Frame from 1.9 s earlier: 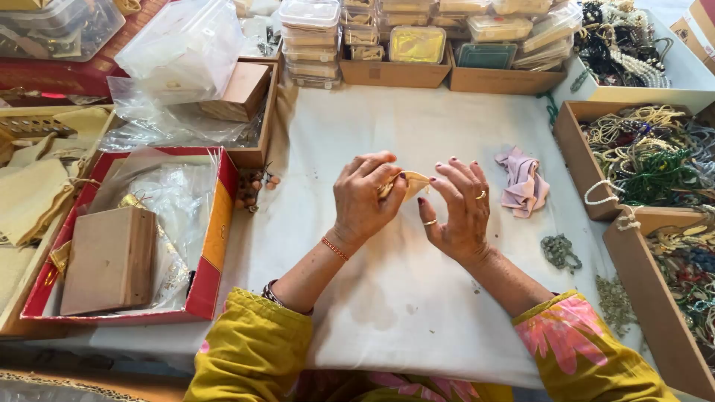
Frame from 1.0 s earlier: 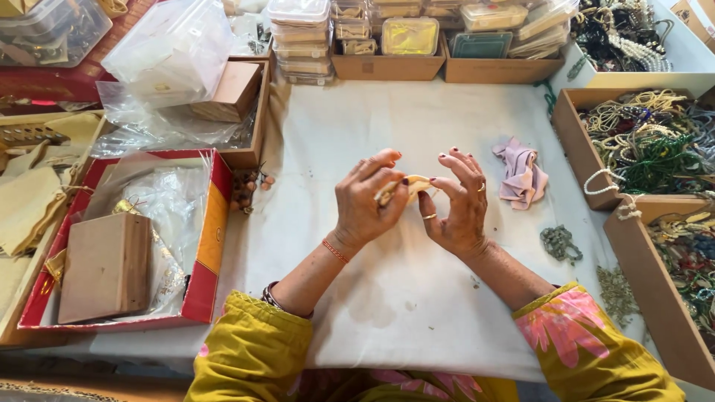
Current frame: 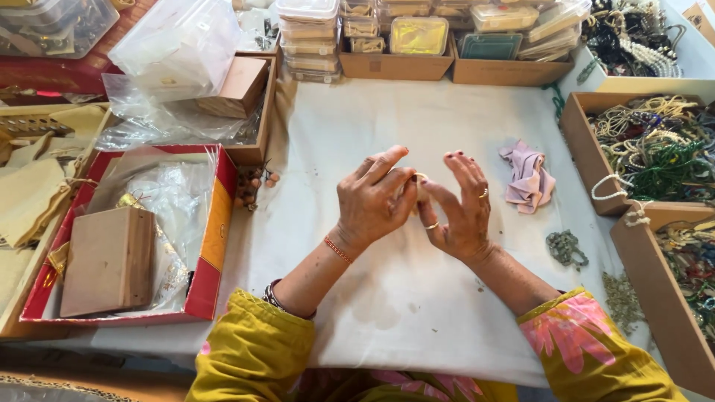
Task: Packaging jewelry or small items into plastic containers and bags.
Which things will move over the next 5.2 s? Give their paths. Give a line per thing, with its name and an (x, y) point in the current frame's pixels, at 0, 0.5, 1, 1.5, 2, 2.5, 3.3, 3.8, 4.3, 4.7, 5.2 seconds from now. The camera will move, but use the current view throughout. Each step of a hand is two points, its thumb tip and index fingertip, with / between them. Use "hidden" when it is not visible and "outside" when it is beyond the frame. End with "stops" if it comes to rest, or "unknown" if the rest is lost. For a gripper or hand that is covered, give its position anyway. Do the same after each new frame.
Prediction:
cream drawstring pouch: (413, 182) (407, 193) (423, 181) (426, 171) (428, 177) (425, 189) (402, 188) (423, 173) (415, 174) (409, 176) (411, 181)
left hand: (411, 177)/(408, 174) (419, 198)/(415, 195) (429, 201)/(420, 163) (407, 168)/(415, 167) (415, 187)/(420, 164) (410, 182)/(414, 176) (387, 177)/(392, 176) (403, 170)/(403, 152) (405, 187)/(415, 163) (410, 187)/(416, 163) (409, 187)/(420, 173)
right hand: (425, 198)/(426, 181) (402, 222)/(415, 195) (436, 183)/(438, 172) (445, 171)/(453, 144) (437, 184)/(435, 167) (447, 194)/(436, 173) (408, 209)/(408, 178) (437, 179)/(435, 163) (425, 183)/(428, 165) (424, 184)/(427, 179) (422, 190)/(429, 164)

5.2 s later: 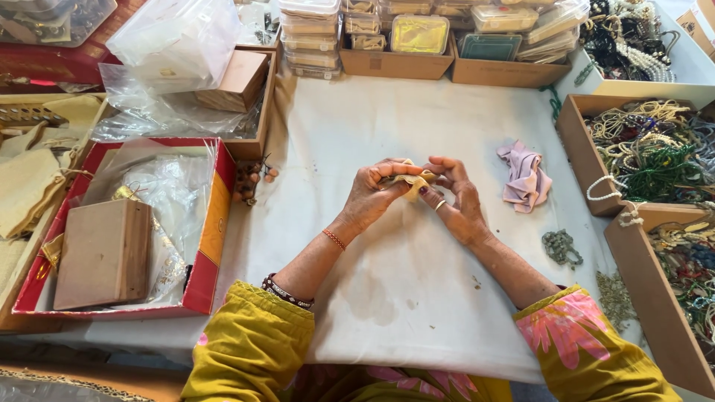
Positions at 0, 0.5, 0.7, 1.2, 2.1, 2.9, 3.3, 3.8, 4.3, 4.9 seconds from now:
cream drawstring pouch: (411, 180) (413, 183) (413, 195) (419, 207) (421, 205) (427, 178) (418, 188) (411, 192) (419, 185) (416, 208)
left hand: (409, 186)/(420, 172) (408, 177)/(411, 174) (402, 176)/(400, 168) (417, 190)/(422, 156) (408, 214)/(419, 191) (414, 188)/(408, 162) (402, 190)/(395, 165) (405, 212)/(404, 180) (407, 181)/(407, 177) (404, 177)/(409, 158)
right hand: (422, 189)/(430, 163) (423, 187)/(428, 174) (433, 178)/(436, 168) (443, 175)/(442, 168) (430, 186)/(431, 178) (440, 173)/(435, 167) (428, 187)/(438, 171) (428, 192)/(427, 186) (427, 191)/(425, 175) (434, 188)/(432, 174)

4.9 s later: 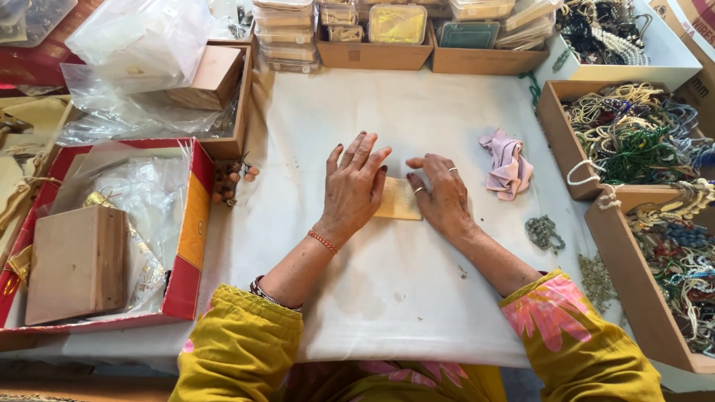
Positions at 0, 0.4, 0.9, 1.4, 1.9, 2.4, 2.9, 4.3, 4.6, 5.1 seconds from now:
cream drawstring pouch: (395, 199) (402, 200) (396, 176) (394, 184) (407, 189) (404, 177) (393, 198) (400, 184) (410, 190) (405, 176)
left hand: (382, 169)/(386, 149) (404, 228)/(403, 170) (386, 184)/(392, 171) (381, 181)/(386, 155) (395, 202)/(409, 176) (389, 174)/(395, 165) (385, 172)/(384, 155) (382, 183)/(383, 163) (398, 199)/(403, 175) (388, 180)/(395, 168)

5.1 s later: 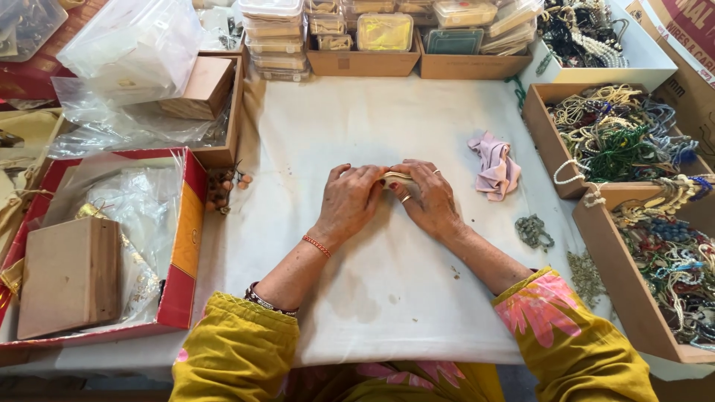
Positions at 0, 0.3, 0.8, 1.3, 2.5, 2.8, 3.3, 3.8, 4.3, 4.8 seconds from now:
cream drawstring pouch: (394, 178) (387, 203) (402, 209) (389, 198) (394, 188) (390, 181) (385, 197) (397, 198) (387, 186) (389, 183)
left hand: (378, 182)/(385, 170) (380, 183)/(380, 173) (406, 213)/(401, 165) (382, 207)/(389, 188) (380, 201)/(395, 178) (376, 182)/(389, 171) (378, 180)/(381, 163) (388, 210)/(393, 183) (384, 185)/(385, 168) (386, 207)/(391, 195)
right hand: (394, 186)/(396, 170) (397, 184)/(397, 175) (410, 175)/(405, 165) (401, 176)/(399, 168) (405, 174)/(406, 160) (395, 192)/(397, 169) (397, 187)/(401, 172) (407, 181)/(401, 173) (391, 186)/(395, 166) (402, 179)/(404, 162)

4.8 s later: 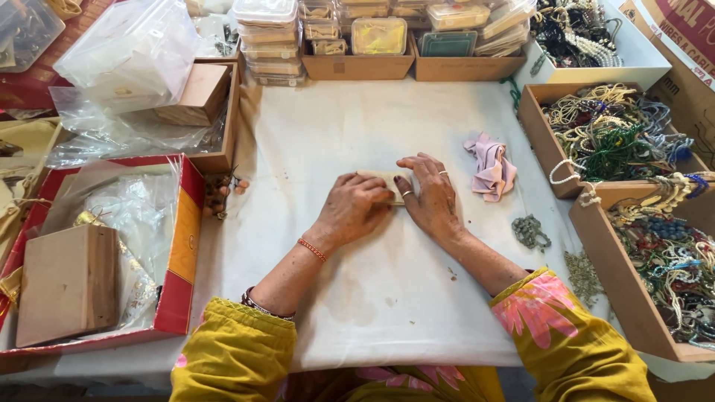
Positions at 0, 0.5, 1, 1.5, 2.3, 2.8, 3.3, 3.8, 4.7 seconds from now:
cream drawstring pouch: (387, 185) (391, 190) (382, 205) (392, 209) (381, 184) (375, 189) (431, 139) (498, 135) (493, 152)
pink cloth: (489, 168) (489, 168) (489, 168) (489, 168) (489, 168) (489, 168) (489, 168) (489, 168) (367, 185)
left hand: (383, 209)/(388, 197) (376, 197)/(380, 181) (374, 187)/(378, 179) (388, 227)/(394, 208) (379, 185)/(375, 158) (363, 181)/(360, 152) (365, 176)/(363, 154) (373, 184)/(377, 174) (373, 181)/(376, 164)
right hand: (399, 181)/(401, 164) (383, 197)/(388, 174) (389, 193)/(391, 180) (407, 180)/(399, 173) (390, 184)/(398, 163) (381, 199)/(387, 174) (441, 150)/(450, 135) (508, 156)/(508, 134) (402, 189)/(395, 172)

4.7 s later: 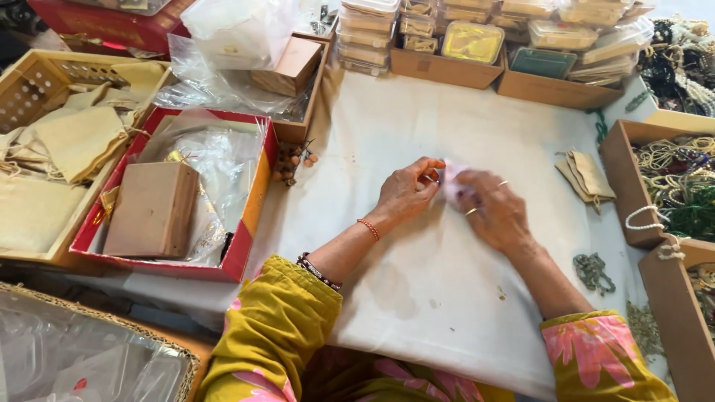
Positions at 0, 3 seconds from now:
pink cloth: (455, 182) (449, 199)
left hand: (436, 183)/(442, 167) outside
right hand: (465, 197)/(461, 178) (439, 202)/(441, 179)

